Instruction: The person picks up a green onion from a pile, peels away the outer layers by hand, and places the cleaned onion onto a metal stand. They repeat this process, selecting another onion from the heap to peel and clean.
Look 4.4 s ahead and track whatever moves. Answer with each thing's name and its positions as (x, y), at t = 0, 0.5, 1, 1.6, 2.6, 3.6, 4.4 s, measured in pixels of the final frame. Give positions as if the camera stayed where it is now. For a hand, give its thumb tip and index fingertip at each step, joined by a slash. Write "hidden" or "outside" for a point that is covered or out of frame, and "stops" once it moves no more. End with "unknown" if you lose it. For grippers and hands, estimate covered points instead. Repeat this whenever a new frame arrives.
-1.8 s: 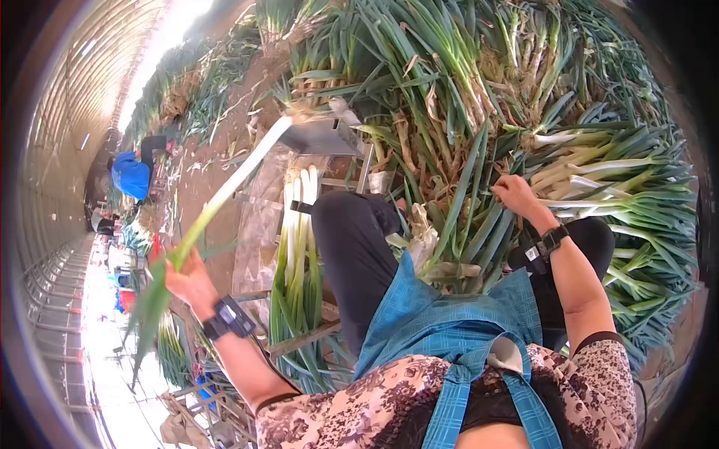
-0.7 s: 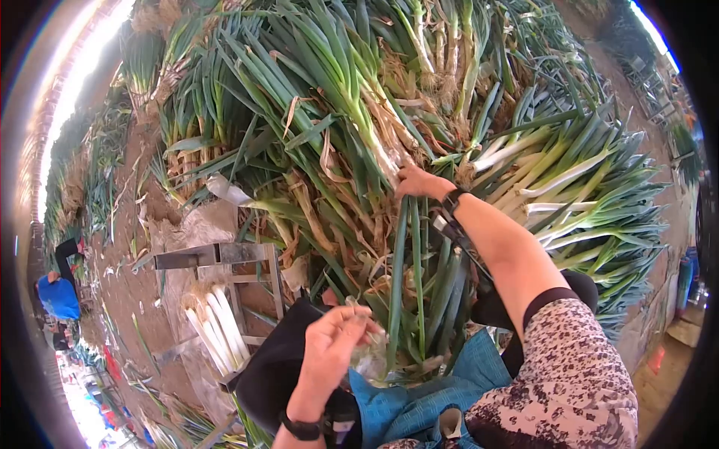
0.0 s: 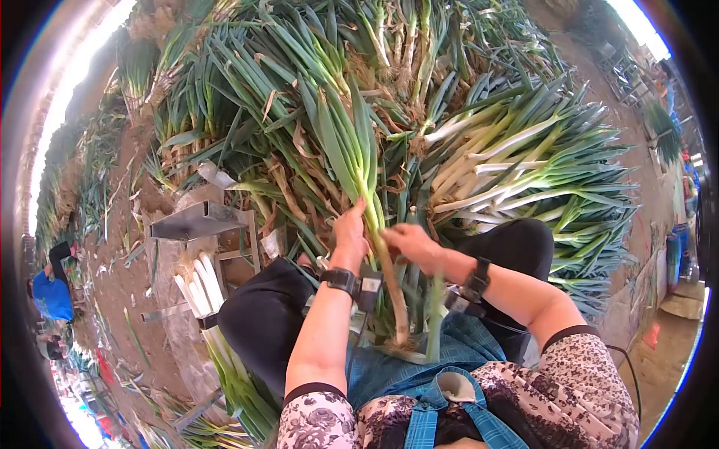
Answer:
green onion: (366, 200) (392, 227) (430, 224) (435, 206) (416, 201) (459, 193) (497, 182)
left hand: (359, 198)/(367, 200) (378, 216)/(382, 218) (411, 217)/(419, 220) (389, 314)/(382, 314) (400, 223)/(396, 223) (427, 281)/(417, 284) (444, 276)/(445, 276)
right hand: (379, 236)/(382, 246) (394, 232)/(399, 247) (444, 194)/(463, 199) (425, 170)/(421, 172) (411, 187)/(400, 170) (442, 139)/(449, 136) (504, 119)/(484, 136)

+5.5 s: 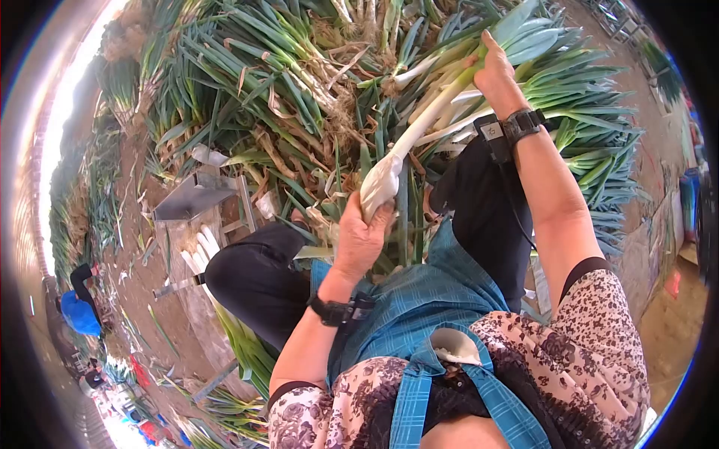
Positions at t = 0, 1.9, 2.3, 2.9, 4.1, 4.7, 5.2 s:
green onion: (458, 85) (466, 62) hidden hidden hidden hidden hidden
green onion: hidden (298, 37) (294, 45) (304, 42) (359, 134) (361, 100) (357, 90)
left hand: (390, 208)/(379, 193) (356, 204)/(345, 186) (329, 206)/(323, 177) (314, 120)/(317, 117) (349, 131)/(363, 129) (348, 115)/(361, 115) (303, 141)/(301, 144)
right hand: (482, 33)/(485, 48) (473, 36)/(472, 38) (336, 88)/(340, 85) (359, 149)/(366, 148) (411, 204)/(421, 198) (367, 79)/(363, 86) (363, 61)/(352, 70)

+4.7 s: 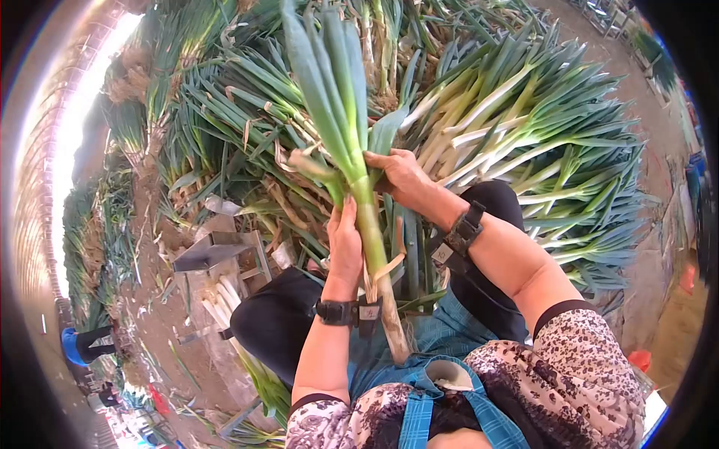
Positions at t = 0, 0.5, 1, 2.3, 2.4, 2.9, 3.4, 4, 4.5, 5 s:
green onion: (361, 189) (356, 177) (328, 190) (372, 172) (371, 173) (390, 169) (387, 186) (405, 180) (416, 148) (414, 148)
left hand: (351, 196)/(364, 191) (310, 225)/(309, 222) (309, 163)/(321, 158) (371, 183)/(362, 186) (372, 182)/(363, 188) (373, 214)/(373, 221) (382, 204)/(397, 219) (397, 299)/(389, 299) (387, 214)/(373, 202) (398, 211)/(388, 208)
right hand: (367, 150)/(364, 156) (360, 137)/(351, 146) (345, 187)/(342, 196) (354, 147)/(354, 138) (354, 150)/(357, 141) (384, 138)/(381, 139) (370, 139)/(364, 140) (382, 124)/(377, 122) (404, 110)/(417, 78) (391, 127)/(414, 91)

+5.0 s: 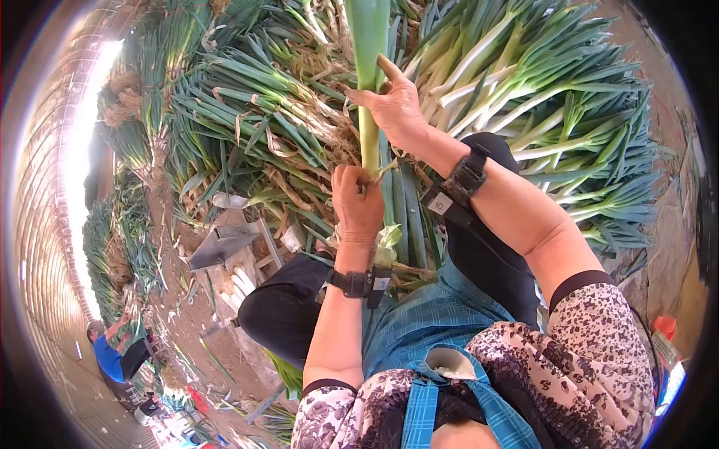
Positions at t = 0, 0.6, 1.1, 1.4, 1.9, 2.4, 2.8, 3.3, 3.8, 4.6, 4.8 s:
green onion: (368, 110) (398, 102) (400, 95) (377, 104) (405, 105) (422, 118) (434, 100) (446, 93) (463, 77) (634, 187) (626, 249)
left hand: (376, 178)/(364, 176) (372, 201)/(362, 204) (359, 235)/(343, 226) (379, 182)/(375, 182) (350, 228)/(348, 236) (402, 221)/(417, 236) (361, 309)/(365, 319) (395, 231)/(377, 210) (348, 284)/(306, 250) (361, 252)/(359, 265) (379, 254)/(375, 267)
right hand: (348, 94)/(369, 54) (386, 54)/(414, 31) (394, 40)/(391, 37) (365, 56)/(365, 41) (397, 36)/(393, 35) (423, 36)/(417, 43) (451, 29)/(452, 35) (456, 34)/(464, 38) (474, 56)/(474, 36) (667, 175)/(667, 178) (647, 232)/(649, 236)

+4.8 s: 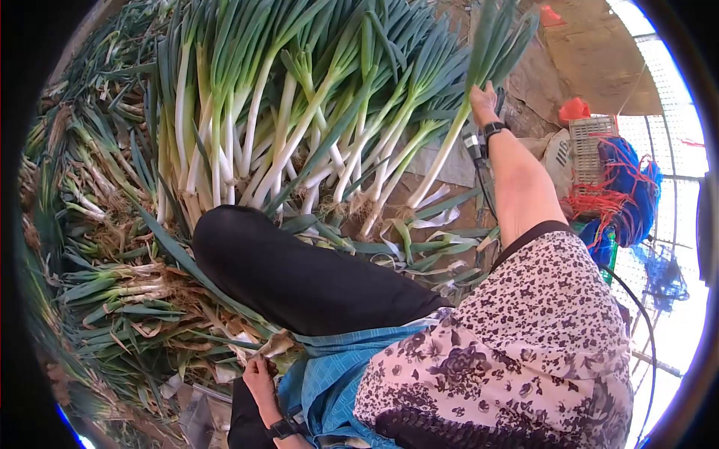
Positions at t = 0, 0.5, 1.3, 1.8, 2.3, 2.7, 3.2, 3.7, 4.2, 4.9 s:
green onion: hidden (85, 329) (112, 317) (177, 339) (172, 351) (161, 359) (170, 353) (166, 331) (150, 337) (144, 321)
left hand: (257, 355)/(266, 363) (214, 364)/(217, 365) (205, 383)/(188, 375) (178, 320)/(184, 312) (163, 357)/(165, 346) (148, 360)/(149, 352) (154, 367)/(154, 359) (173, 349)/(178, 341) (155, 360)/(154, 353) (179, 373)/(181, 358)
right hand: (470, 80)/(476, 79) (109, 212)/(109, 206) (172, 320)/(175, 313) (259, 384)/(275, 364) (283, 324)/(284, 316) (157, 347)/(168, 346) (187, 349)/(195, 353) (148, 345)/(149, 334) (131, 345)/(141, 338) (117, 322)/(123, 320)

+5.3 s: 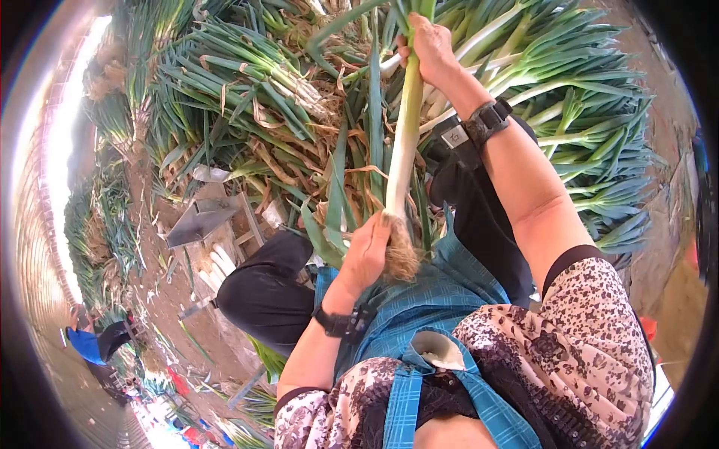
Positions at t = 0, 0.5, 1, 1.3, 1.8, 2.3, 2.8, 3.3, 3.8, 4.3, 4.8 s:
green onion: (412, 84) (397, 92) (454, 31) (533, 31) (513, 48) stops
green onion: hidden hidden (262, 72) (262, 72) (246, 72) (220, 93) (295, 173) (281, 164) (274, 147) (289, 141) (296, 150)
left hand: (386, 218)/(396, 221) (351, 309)/(360, 313) (349, 237)/(303, 207) (375, 228)/(372, 207) (349, 226)/(342, 201) (300, 177)/(275, 158) (325, 164)/(336, 160) (304, 152)/(314, 149) (316, 132)/(328, 130) (289, 122)/(291, 128) (273, 140)/(295, 138)
right hand: (409, 16)/(405, 24) (404, 30)/(395, 44) outside outside (309, 113)/(321, 109) (329, 146)/(339, 144) (340, 193)/(359, 204) (370, 241)/(372, 238) (299, 93)/(290, 104) (299, 116)/(295, 114) (286, 127)/(286, 124)

